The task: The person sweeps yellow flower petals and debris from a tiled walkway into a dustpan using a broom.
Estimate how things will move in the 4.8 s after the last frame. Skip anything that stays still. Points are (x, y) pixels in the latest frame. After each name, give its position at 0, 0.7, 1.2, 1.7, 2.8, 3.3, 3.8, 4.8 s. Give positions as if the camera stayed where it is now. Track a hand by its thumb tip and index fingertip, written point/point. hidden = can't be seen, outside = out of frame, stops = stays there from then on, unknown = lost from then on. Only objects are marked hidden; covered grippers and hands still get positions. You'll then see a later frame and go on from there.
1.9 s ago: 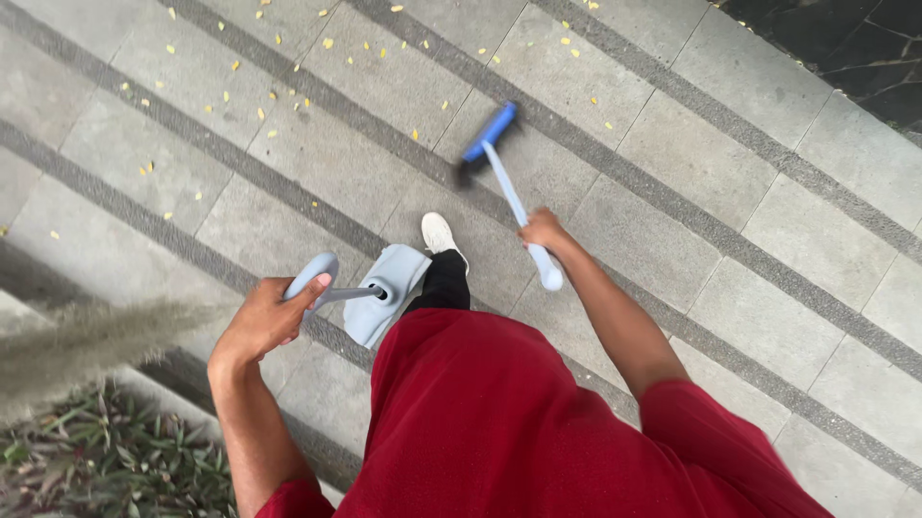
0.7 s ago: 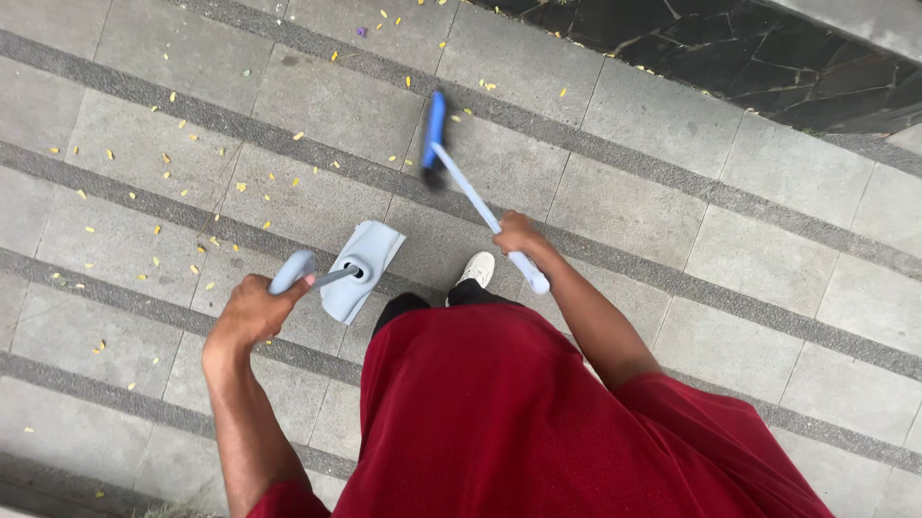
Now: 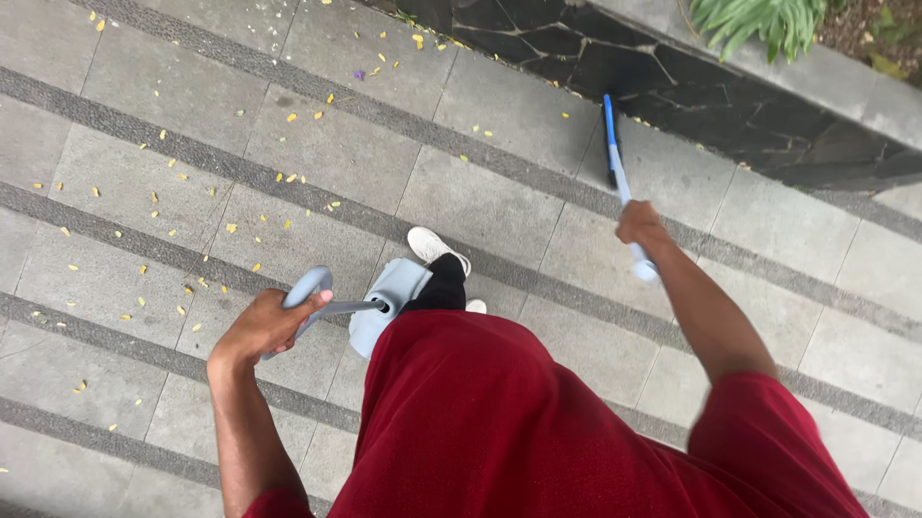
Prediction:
blue broom with black bristles: (619, 176) (453, 37) outside outside (433, 20) (520, 75) (356, 66) outside
light blue long-handled dustpan: (382, 305) (297, 165) (308, 160) (362, 196) (358, 199) (363, 215) (377, 230) (386, 164)
left hand: (329, 297)/(294, 333) (294, 196)/(274, 237) (310, 190)/(298, 236) (335, 188)/(339, 239) (320, 220)/(323, 267) (313, 250)/(314, 295) (350, 275)/(354, 316) (375, 200)/(386, 240)
right hand: (616, 229)/(627, 219) (512, 111)/(510, 105) (532, 45)/(528, 45) (525, 11)/(522, 1) (505, 56)/(502, 44) (603, 123)/(608, 111) (483, 109)/(478, 109) outside

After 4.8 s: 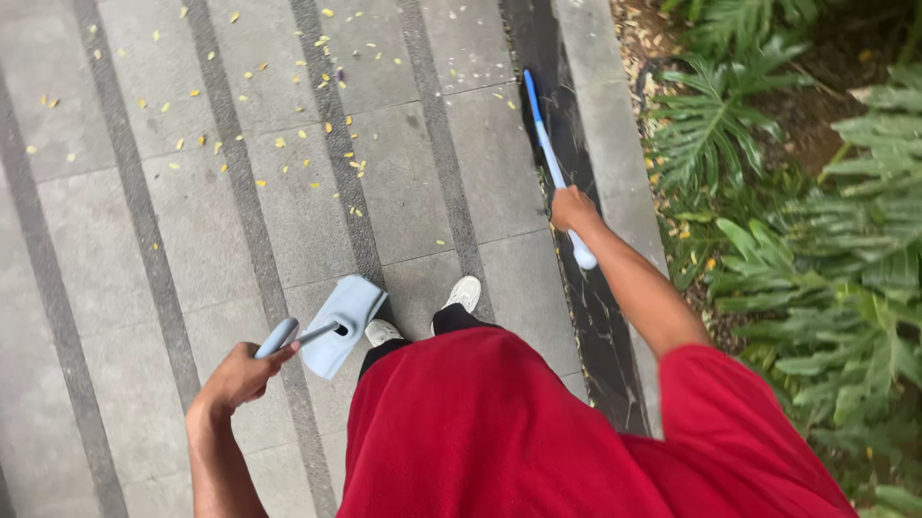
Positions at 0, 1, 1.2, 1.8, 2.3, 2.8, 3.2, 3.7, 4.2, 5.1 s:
blue broom with black bristles: (549, 154) (432, 243) (384, 218) (422, 236) (447, 71) (426, 19) outside outside outside outside
light blue long-handled dustpan: (339, 328) (315, 378) (311, 394) (309, 356) (328, 243) (291, 46) outside outside outside outside
left hand: (296, 347)/(267, 380) (290, 419)/(277, 450) (287, 432)/(277, 462) (273, 380)/(267, 410) (245, 250)/(245, 294) (215, 38)/(207, 90) outside/(168, 2) outside outside outside
right hand: (559, 220)/(561, 209) (478, 306)/(484, 306) (439, 280)/(439, 274) (462, 281)/(468, 278) (519, 158)/(518, 154) (480, 81)/(486, 79) outside outside outside outside

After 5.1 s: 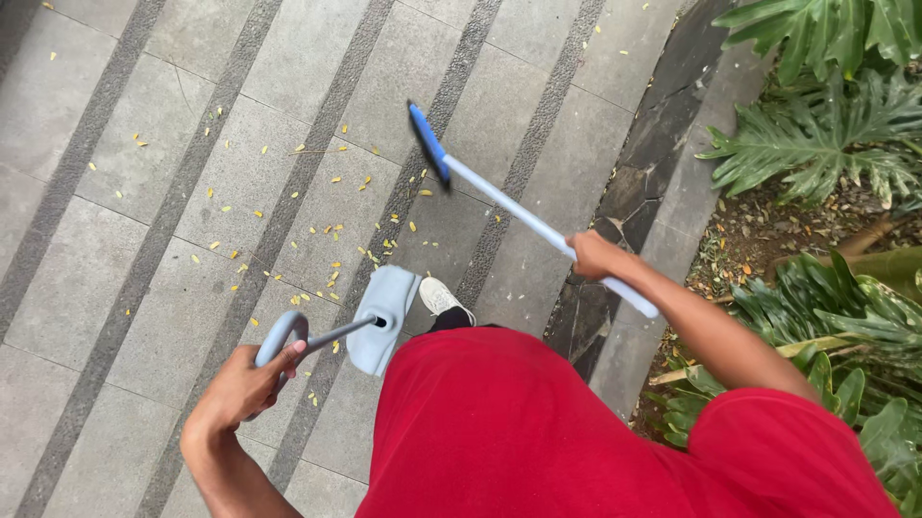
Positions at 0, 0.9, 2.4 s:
blue broom with black bristles: (487, 189) (581, 114) (475, 220)
light blue long-handled dustpan: (377, 321) (407, 180) (535, 360)
left hand: (302, 347)/(289, 382) (380, 188)/(348, 211) (526, 387)/(541, 399)
right hand: (579, 261)/(570, 248) (629, 202)/(627, 188) (559, 197)/(556, 198)

